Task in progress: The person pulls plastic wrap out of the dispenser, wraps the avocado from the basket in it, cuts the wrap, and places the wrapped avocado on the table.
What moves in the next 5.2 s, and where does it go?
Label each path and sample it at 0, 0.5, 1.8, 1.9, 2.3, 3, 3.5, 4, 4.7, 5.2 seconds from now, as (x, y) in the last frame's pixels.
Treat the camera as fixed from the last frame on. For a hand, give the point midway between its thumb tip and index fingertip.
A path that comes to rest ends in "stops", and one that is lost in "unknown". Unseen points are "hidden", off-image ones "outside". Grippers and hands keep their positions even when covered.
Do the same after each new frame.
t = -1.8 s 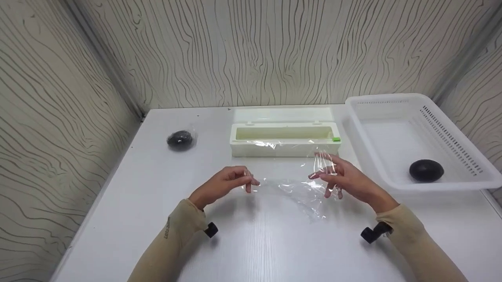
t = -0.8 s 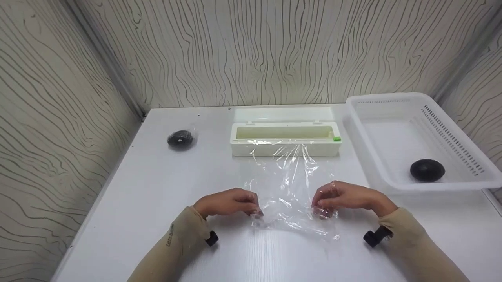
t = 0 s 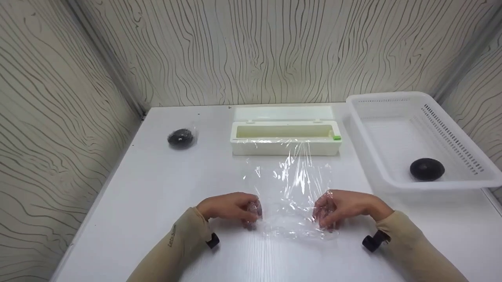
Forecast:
clear plastic wrap sheet: (289, 193) (287, 204) stops
left hand: (264, 225) (251, 244) (245, 216) (244, 217) (244, 211) (244, 187) (246, 195) (244, 221) (247, 234) (246, 197)
right hand: (324, 230) (331, 233) (334, 217) (335, 219) (333, 205) (335, 190) (333, 195) (336, 215) (338, 216) (338, 210)

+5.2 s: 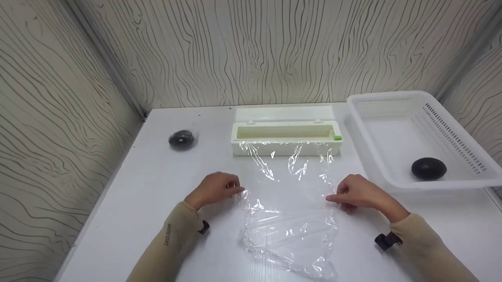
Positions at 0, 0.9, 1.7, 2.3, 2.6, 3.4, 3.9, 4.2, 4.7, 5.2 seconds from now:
dark avocado: (428, 168) (428, 168) (429, 168) (427, 168) (427, 168) (431, 150) (408, 141) (380, 145) (332, 170) (305, 185)
left hand: (247, 198) (249, 146) stops
right hand: (339, 210) (425, 145) (425, 172) (424, 176) (424, 177) (426, 156) (403, 146) (376, 152) (329, 179) (303, 195)

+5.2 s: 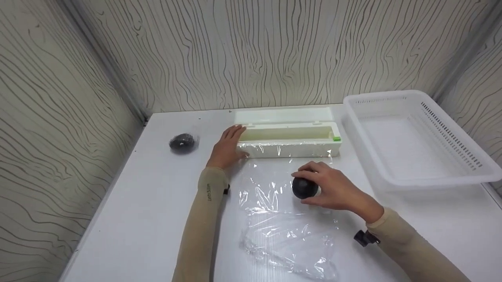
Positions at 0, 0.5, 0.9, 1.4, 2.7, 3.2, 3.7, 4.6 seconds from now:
dark avocado: (305, 186) (292, 195) (289, 198) (289, 200) (284, 193) stops
left hand: (253, 147) (253, 148) (253, 147) (252, 148) (240, 145) (241, 201) (251, 243) (246, 243)
right hand: (303, 196) (291, 204) (289, 207) (288, 209) (297, 205) (327, 217) (340, 249) (338, 245)

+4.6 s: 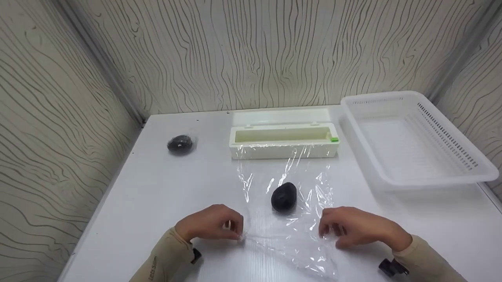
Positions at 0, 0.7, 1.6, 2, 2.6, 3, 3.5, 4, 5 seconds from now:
clear plastic wrap sheet: (285, 211) (283, 207) (282, 189) (282, 182) stops
left hand: (245, 245) (242, 231) (245, 201) (249, 184) (250, 185) (249, 190) (263, 191) (278, 191) (281, 198)
right hand: (337, 246) (332, 240) (331, 210) (327, 194) (324, 193) (324, 198) (325, 190) (294, 195) (293, 197)

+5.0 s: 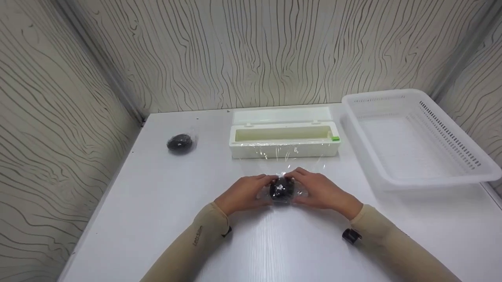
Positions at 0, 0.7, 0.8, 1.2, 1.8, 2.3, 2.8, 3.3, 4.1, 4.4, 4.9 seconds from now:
dark avocado: (282, 190) (282, 188) (282, 188) (280, 185) (279, 179) (279, 177) (280, 175) (280, 172) (280, 169) stops
clear plastic wrap sheet: (282, 183) (282, 181) (283, 181) (282, 178) (281, 173) (281, 172) (282, 169) (281, 167) stops
left hand: (282, 197) (283, 197) (283, 196) (284, 193) (283, 186) (284, 186) (283, 183) (282, 180) (282, 175) stops
right hand: (293, 197) (291, 195) (291, 195) (289, 193) (289, 188) (289, 185) (294, 183) (292, 181) (291, 178) stops

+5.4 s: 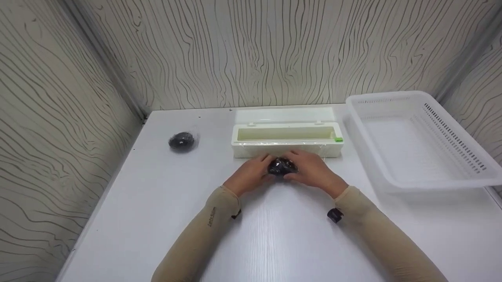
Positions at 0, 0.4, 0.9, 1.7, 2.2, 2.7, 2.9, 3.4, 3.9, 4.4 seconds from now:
left hand: (282, 174) (282, 174) (282, 173) (280, 173) (258, 146) (245, 131) stops
right hand: (288, 174) (287, 172) (288, 172) (290, 175) (291, 178) (290, 179) (290, 179) (319, 151) (344, 148) (343, 147)

